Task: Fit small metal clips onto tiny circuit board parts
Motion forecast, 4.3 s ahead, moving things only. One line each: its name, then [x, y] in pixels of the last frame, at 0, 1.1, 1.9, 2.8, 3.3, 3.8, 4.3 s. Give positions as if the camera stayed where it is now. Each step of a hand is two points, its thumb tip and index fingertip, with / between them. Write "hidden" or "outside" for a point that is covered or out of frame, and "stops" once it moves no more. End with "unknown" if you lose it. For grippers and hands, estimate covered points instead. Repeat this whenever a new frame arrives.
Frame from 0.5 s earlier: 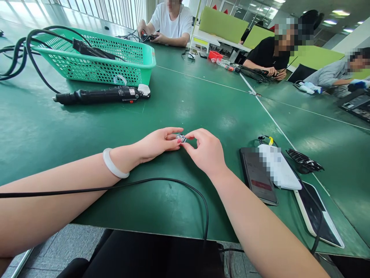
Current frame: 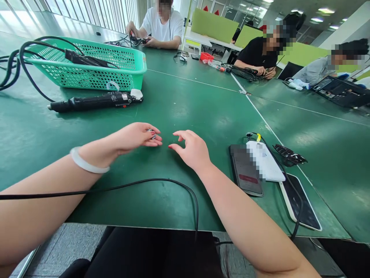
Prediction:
tiny circuit board part: [154, 136] [84, 142] [86, 134] [159, 131] [163, 132] [170, 139] [172, 140]
left hand: [157, 135]/[160, 135] [88, 142]/[88, 141] [97, 135]/[98, 135] [166, 128]/[169, 125] [164, 131]/[169, 126] [170, 138]/[176, 133] [176, 146]/[180, 135]
right hand: [170, 145]/[173, 136] [175, 144]/[175, 139] [177, 144]/[175, 140] [166, 154]/[162, 150] [169, 151]/[167, 154] [177, 137]/[177, 137] [174, 138]/[175, 139]

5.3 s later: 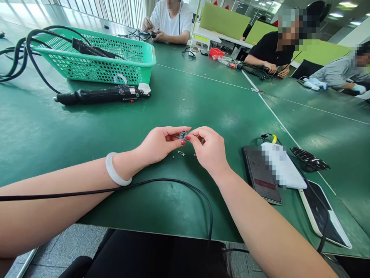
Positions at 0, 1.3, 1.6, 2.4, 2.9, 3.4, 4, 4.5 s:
tiny circuit board part: [183, 136] [176, 131] [177, 131] [178, 132] [181, 135] [174, 130] [181, 138] [182, 136]
tiny metal pin: [173, 157] [173, 157] [173, 157] [183, 138] hidden hidden hidden hidden
left hand: [187, 142]/[191, 129] [179, 131]/[180, 127] [178, 131]/[177, 128] [182, 135]/[179, 129] [185, 139]/[181, 132] [175, 131]/[174, 127] [185, 143]/[182, 136] [185, 140]/[181, 133]
right hand: [189, 135]/[188, 141] [182, 153]/[182, 154] [187, 146]/[184, 151] [188, 139]/[188, 143] [188, 137]/[189, 141] [168, 154]/[166, 152] [188, 134]/[183, 135] [192, 133]/[186, 132]

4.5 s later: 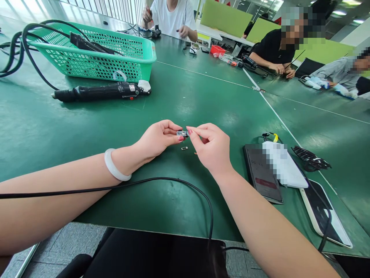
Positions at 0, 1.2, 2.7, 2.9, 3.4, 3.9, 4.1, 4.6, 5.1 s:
tiny circuit board part: [182, 134] [183, 138] [187, 144] [187, 145] [188, 148] [186, 143] [186, 141] stops
left hand: [185, 138]/[181, 131] [185, 139]/[183, 134] [190, 143]/[189, 142] [191, 144]/[190, 145] [191, 144]/[190, 146] [188, 139]/[189, 141] [187, 138]/[189, 139] stops
right hand: [193, 131]/[186, 130] [199, 137]/[197, 140] [194, 137]/[190, 144] [193, 139]/[190, 146] [192, 140]/[187, 147] [192, 139]/[184, 141] [192, 139]/[183, 138] [189, 141]/[183, 137] [189, 141]/[183, 138]

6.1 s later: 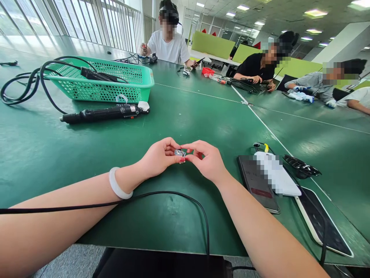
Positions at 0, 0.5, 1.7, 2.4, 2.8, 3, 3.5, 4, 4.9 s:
small rectangular metal clip: [182, 162] [182, 162] hidden [188, 160] [189, 161] [189, 158] [189, 149] hidden hidden
right hand: [187, 156]/[181, 148] [185, 157]/[182, 153] [189, 157]/[186, 160] [191, 160]/[188, 160] [195, 159]/[193, 163] [196, 156]/[193, 161] [195, 149]/[192, 152] [187, 156]/[184, 160] [189, 154]/[183, 154]

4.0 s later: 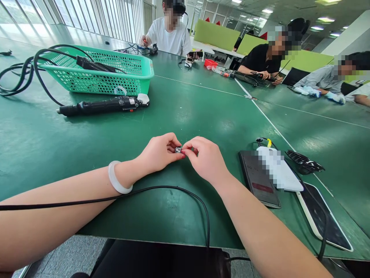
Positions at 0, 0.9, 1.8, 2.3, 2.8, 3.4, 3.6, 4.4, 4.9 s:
tiny circuit board part: [179, 150] [180, 149] [180, 151] [191, 140] [184, 144] [173, 147] [148, 128] [111, 138] [100, 124]
left hand: [186, 157]/[178, 149] [187, 155]/[178, 147] [185, 159]/[180, 150] [183, 156]/[182, 135] [183, 143]/[184, 133] [174, 141]/[179, 141] [151, 129]/[154, 128] [106, 140]/[110, 138] [110, 129]/[111, 128]
right hand: [187, 149]/[184, 153] [189, 147]/[183, 147] [185, 154]/[182, 153] [194, 144]/[192, 140] [186, 146]/[185, 145] [180, 149]/[179, 147] [190, 144]/[188, 141] [193, 142]/[190, 139] [194, 142]/[189, 141]

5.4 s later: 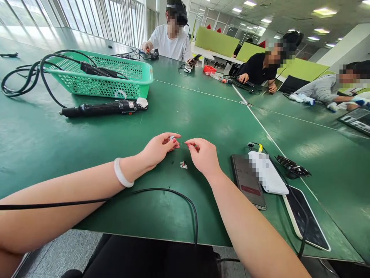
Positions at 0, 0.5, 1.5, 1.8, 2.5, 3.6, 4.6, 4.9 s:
tiny circuit board part: [173, 139] [169, 138] [172, 142] [174, 143] [177, 146] [177, 147] [174, 144] [176, 148]
left hand: [178, 139]/[181, 137] [173, 138]/[176, 137] [173, 144]/[179, 137] [176, 147]/[180, 140] [180, 154]/[185, 142] [179, 154]/[186, 142] [176, 148]/[180, 140] [178, 148]/[184, 144]
right hand: [191, 145]/[185, 145] [195, 183]/[202, 176] [183, 150]/[177, 147] [180, 149]/[180, 147] [182, 146]/[181, 149] [183, 147]/[181, 151] [189, 151]/[187, 155] [188, 147]/[183, 151]

